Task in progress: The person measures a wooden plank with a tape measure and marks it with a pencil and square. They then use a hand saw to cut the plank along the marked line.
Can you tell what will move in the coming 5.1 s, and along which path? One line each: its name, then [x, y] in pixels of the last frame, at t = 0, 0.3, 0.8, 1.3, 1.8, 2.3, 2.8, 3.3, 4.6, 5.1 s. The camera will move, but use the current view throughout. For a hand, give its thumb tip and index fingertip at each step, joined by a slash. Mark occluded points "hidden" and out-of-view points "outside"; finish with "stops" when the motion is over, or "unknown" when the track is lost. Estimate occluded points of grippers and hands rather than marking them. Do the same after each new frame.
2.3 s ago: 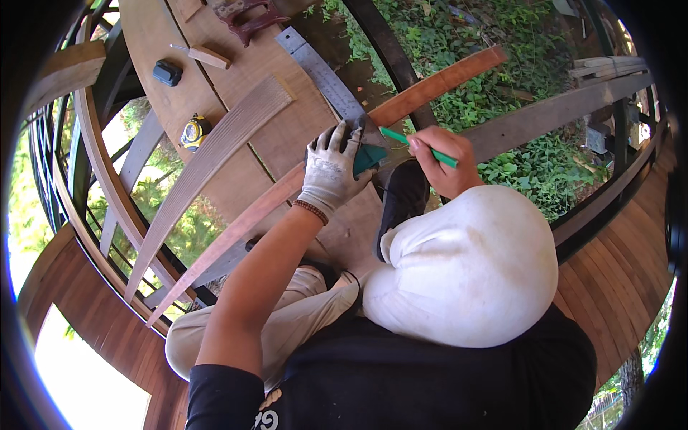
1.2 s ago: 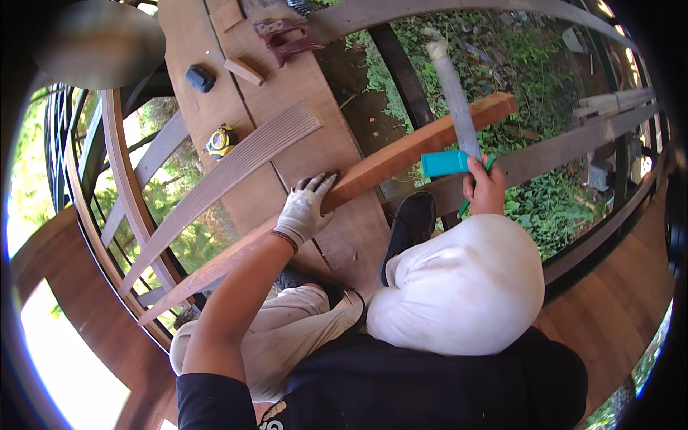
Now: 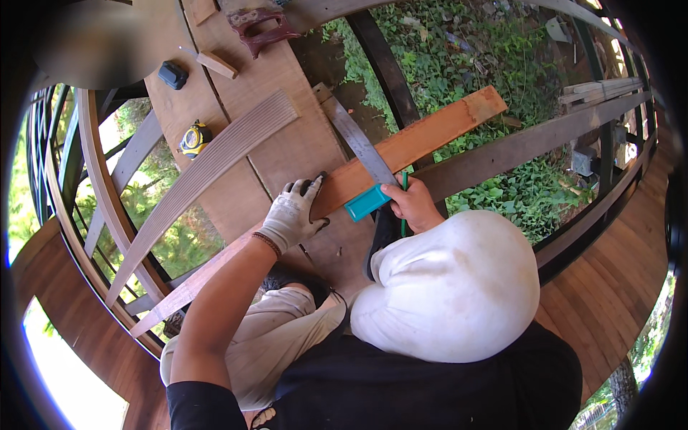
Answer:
long reddish wooden plank: [328, 195] [331, 195] [329, 200] [281, 225] [288, 222] [288, 213] [283, 212] stops
try square with teal handle: [363, 149] [366, 156] [358, 153] [357, 150] [357, 152] [357, 146] [350, 136] stops
green carpenter pencil: [404, 200] [403, 195] [398, 201] [396, 199] [432, 185] [428, 172] stops
left hand: [323, 222]/[319, 172] [319, 221]/[330, 167] [321, 222]/[331, 172] [361, 229]/[357, 170] [366, 218]/[361, 169] [370, 209]/[360, 155] [364, 198]/[357, 145] stops
right hand: [383, 185]/[386, 190] [379, 182]/[377, 185] [375, 189]/[380, 198] [375, 191]/[380, 198] [415, 155]/[417, 165] [413, 140]/[415, 142] [410, 131]/[413, 135] [412, 132]/[415, 140] stops

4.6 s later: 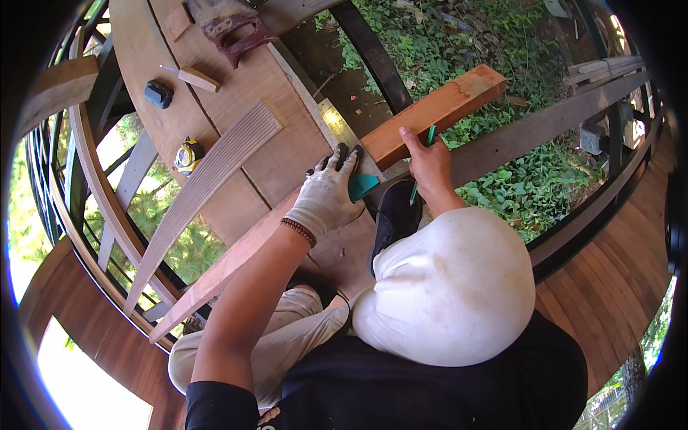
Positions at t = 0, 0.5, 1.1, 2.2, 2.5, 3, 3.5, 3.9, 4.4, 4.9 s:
long reddish wooden plank: [282, 213] [283, 215] [292, 211] [296, 212] [293, 213] [263, 230] [233, 260] [270, 233] [270, 233] [265, 236]
try square with teal handle: [348, 138] [345, 138] [346, 137] [347, 135] [346, 135] [352, 149] [332, 159] [216, 192] [150, 126] [200, 97]
green carpenter pencil: [424, 163] [424, 164] [422, 124] [381, 133] [424, 145] [414, 141] [413, 142] [328, 109] [184, 86] [131, 116]
left hand: [358, 201]/[351, 147] [358, 200]/[350, 149] [359, 200]/[354, 149] [363, 201]/[357, 149] [360, 199]/[353, 149] [340, 185]/[339, 148] [315, 194]/[320, 156] [199, 235]/[209, 202] [128, 199]/[128, 187] [214, 246]/[210, 243]
right hand: [403, 129]/[409, 136] [405, 131]/[411, 140] [442, 102]/[426, 117] [373, 119]/[386, 131] [408, 122]/[421, 136] [407, 142]/[406, 127] [404, 142]/[406, 127] [320, 137]/[301, 107] [188, 101]/[193, 89] [232, 84]/[237, 75]

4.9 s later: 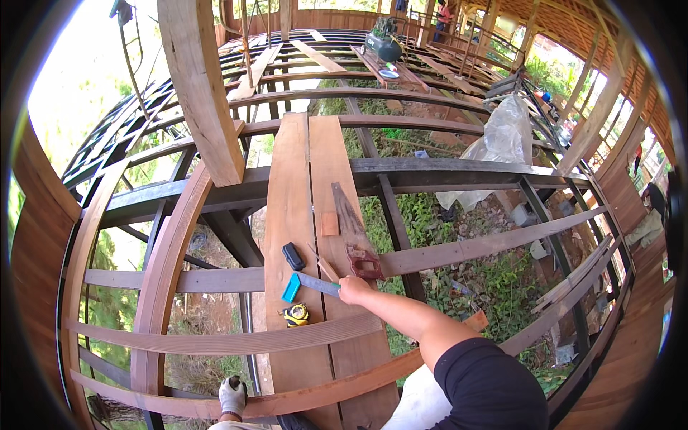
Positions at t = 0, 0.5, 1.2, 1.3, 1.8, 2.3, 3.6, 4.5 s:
long reddish wooden plank: [296, 401] [330, 391] [337, 387] [339, 386] [345, 385] [345, 385] [323, 392] [353, 383]
green carpenter pencil: [331, 267] [316, 256] [493, 180] [525, 183] [557, 219] [632, 351] hidden hidden
left hand: [241, 383]/[236, 379] [244, 368]/[244, 370] [267, 347]/[266, 350] [268, 347]/[267, 350] [270, 347]/[269, 350] [266, 361]/[265, 363] [250, 375]/[249, 377] [265, 350]/[265, 351]
right hand: [340, 290]/[342, 287] [314, 268]/[311, 259] [487, 270]/[498, 243] [513, 273]/[527, 247] [560, 268]/[542, 251] [623, 348]/[622, 343] unknown

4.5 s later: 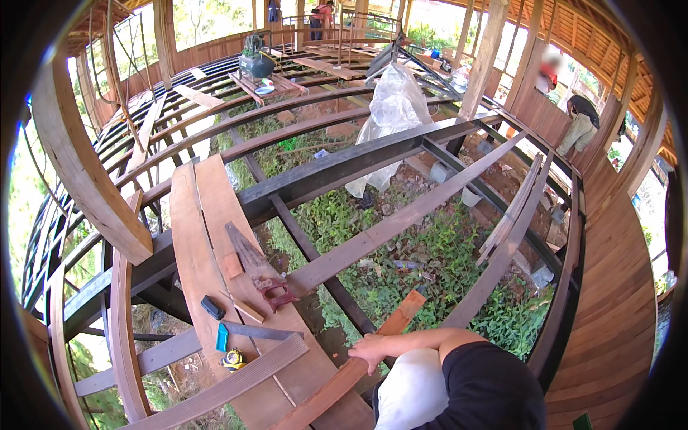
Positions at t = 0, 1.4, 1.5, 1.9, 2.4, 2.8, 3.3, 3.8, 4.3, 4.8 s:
long reddish wooden plank: [320, 402] outside [271, 429] [275, 429] [276, 418] [283, 413] [286, 413] [316, 398] [323, 398] [328, 383]
hand saw with dark red handle: [258, 269] [258, 269] [258, 269] [258, 269] [258, 269] [258, 269] [258, 269] [255, 273] [307, 267] [389, 252]
left hand: [231, 400]/[232, 402] outside outside outside/[244, 428] outside/[239, 425] outside/[239, 426] outside/[240, 426] [312, 413]/[297, 397] [309, 418]/[295, 402] [298, 405]/[291, 396]
right hand: [373, 373]/[354, 355] [392, 364]/[376, 348] [392, 364]/[377, 349] [388, 362]/[374, 352] [373, 359]/[364, 343] [379, 359]/[355, 338] [353, 329]/[347, 315] [278, 308]/[278, 306] [325, 303]/[333, 306] [419, 304]/[423, 300]

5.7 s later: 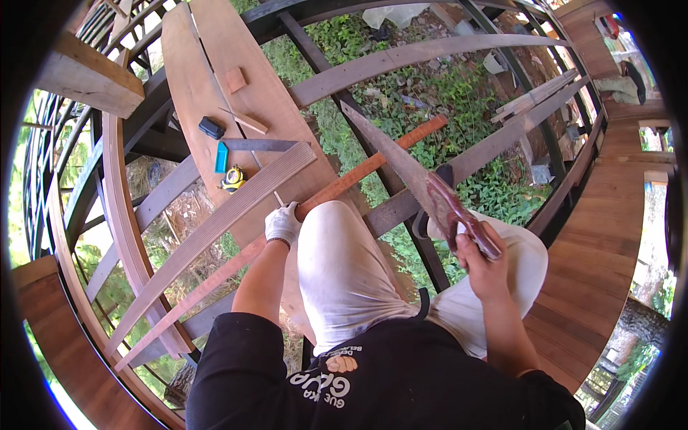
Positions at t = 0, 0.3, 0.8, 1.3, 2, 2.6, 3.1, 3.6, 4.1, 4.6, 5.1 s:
long reddish wooden plank: [312, 202] [309, 205] [256, 254] [257, 253] [278, 235] [279, 235] [280, 231] [273, 242] [279, 234] [280, 230] [262, 247]
hand saw with dark red handle: [419, 181] [418, 173] [412, 182] [404, 177] [418, 189] [420, 185] [410, 179] [394, 173] [403, 177] [398, 174] [398, 181]
left hand: [302, 215]/[296, 206] [302, 215]/[297, 203] [297, 223]/[294, 214] [298, 225]/[294, 217] [363, 170]/[358, 173] [360, 169]/[356, 171] [366, 170]/[356, 171] [355, 170]/[350, 171] [360, 170]/[355, 171] [352, 164]/[347, 165] [295, 211]/[288, 220]
right hand: [459, 236]/[459, 234] [443, 214]/[442, 213] [433, 217]/[432, 216] [425, 212]/[426, 212] [438, 234]/[441, 233] [448, 237]/[451, 237] [433, 225]/[437, 228] [424, 219]/[428, 222] [432, 225]/[433, 224] [425, 220]/[427, 219] [435, 224]/[434, 221]

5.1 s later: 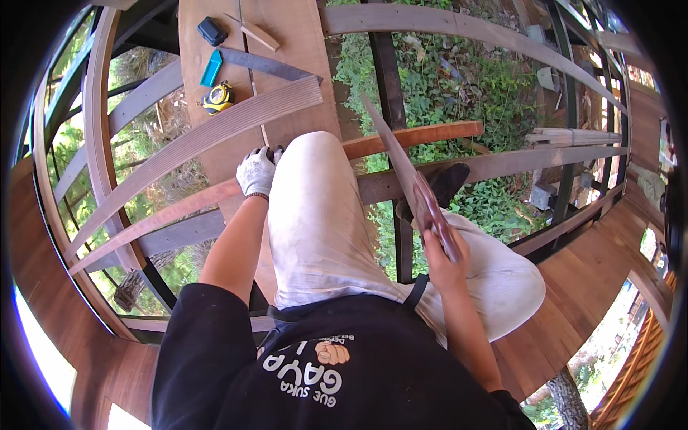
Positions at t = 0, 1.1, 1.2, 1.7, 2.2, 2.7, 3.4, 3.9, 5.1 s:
hand saw with dark red handle: [410, 177] [401, 159] [409, 171] [414, 178] [419, 187] [426, 204] [403, 156] [402, 155] [413, 178]
right hand: [427, 235]/[427, 229] [421, 215]/[423, 215] [429, 231]/[430, 231] [437, 240]/[439, 236] [442, 251]/[444, 250] [450, 271]/[450, 267] [429, 225]/[430, 225] [426, 220]/[427, 216] [438, 247]/[440, 242]

